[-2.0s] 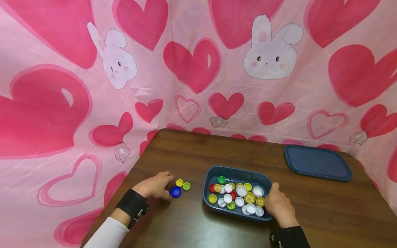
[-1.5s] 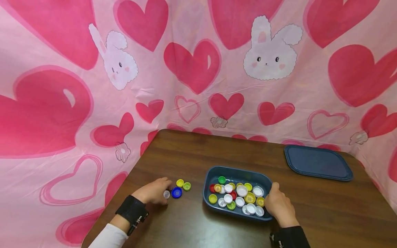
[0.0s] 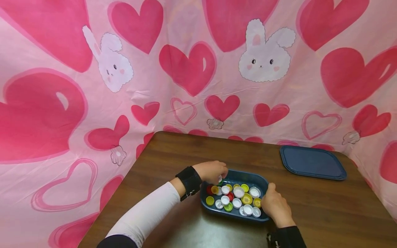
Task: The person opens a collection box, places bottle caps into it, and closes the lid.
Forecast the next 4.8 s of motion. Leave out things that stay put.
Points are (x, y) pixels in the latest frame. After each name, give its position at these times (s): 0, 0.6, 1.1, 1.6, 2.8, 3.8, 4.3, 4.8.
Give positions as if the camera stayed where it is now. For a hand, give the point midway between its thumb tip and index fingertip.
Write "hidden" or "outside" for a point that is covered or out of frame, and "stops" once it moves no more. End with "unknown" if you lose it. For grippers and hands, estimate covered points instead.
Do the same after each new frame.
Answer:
yellow bottle cap: (177, 185) (177, 185) (177, 185) (177, 185) (178, 183) (210, 184) (215, 196) (216, 200)
left hand: (218, 184) (217, 180) (193, 174) (177, 185) (176, 186) (210, 190) (215, 203) (217, 202)

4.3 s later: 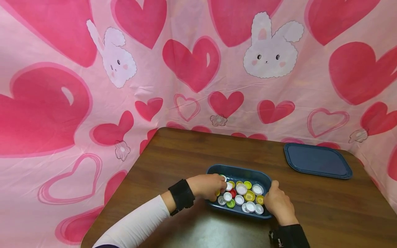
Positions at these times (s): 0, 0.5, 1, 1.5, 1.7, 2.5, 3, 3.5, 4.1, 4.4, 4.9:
lime green bottle cap: (187, 184) (187, 184) (187, 184) (187, 184) (187, 184) (188, 182) (209, 175) (226, 181) (230, 187) (230, 188) (228, 190)
left hand: (217, 200) (220, 199) (213, 186) (188, 180) (187, 184) (188, 186) (209, 181) (225, 189) (230, 196) (230, 197) (231, 190)

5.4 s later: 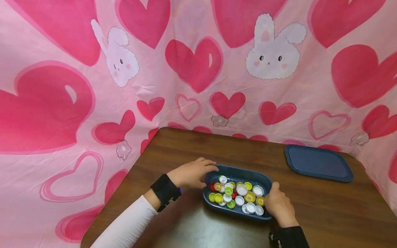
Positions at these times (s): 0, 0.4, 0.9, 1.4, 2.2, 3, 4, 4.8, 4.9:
blue bottle cap: (175, 192) (175, 192) (176, 192) (179, 188) (216, 184) (220, 190) (218, 192) stops
left hand: (210, 181) (183, 186) (180, 194) (180, 192) (217, 190) (221, 197) (220, 184) (208, 170) (208, 170)

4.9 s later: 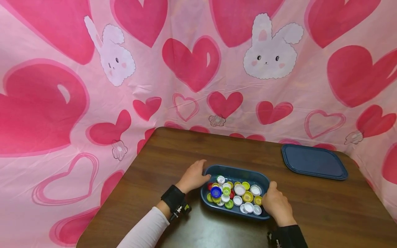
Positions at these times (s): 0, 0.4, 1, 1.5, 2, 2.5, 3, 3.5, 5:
dark blue plastic lid: (315, 162) (315, 162) (315, 162) (315, 162) (315, 162) (315, 162) (313, 162) (322, 154) (245, 174)
left hand: (206, 170) (206, 174) (208, 175) (209, 176) (210, 176) (210, 175) (210, 176) (210, 175) (208, 160)
right hand: (268, 194) (269, 194) (268, 193) (279, 178) (292, 171) (292, 168) (292, 168) (313, 153) (281, 184)

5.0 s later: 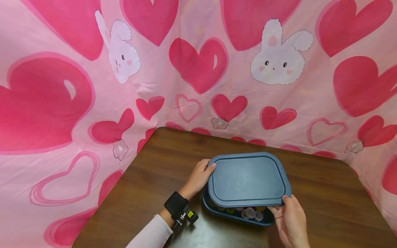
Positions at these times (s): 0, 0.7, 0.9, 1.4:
dark blue plastic lid: (249, 180) (241, 189) (240, 192) (239, 195)
left hand: (211, 163) (211, 166) (210, 165) (212, 171)
right hand: (283, 191) (277, 190) (275, 195) (272, 200)

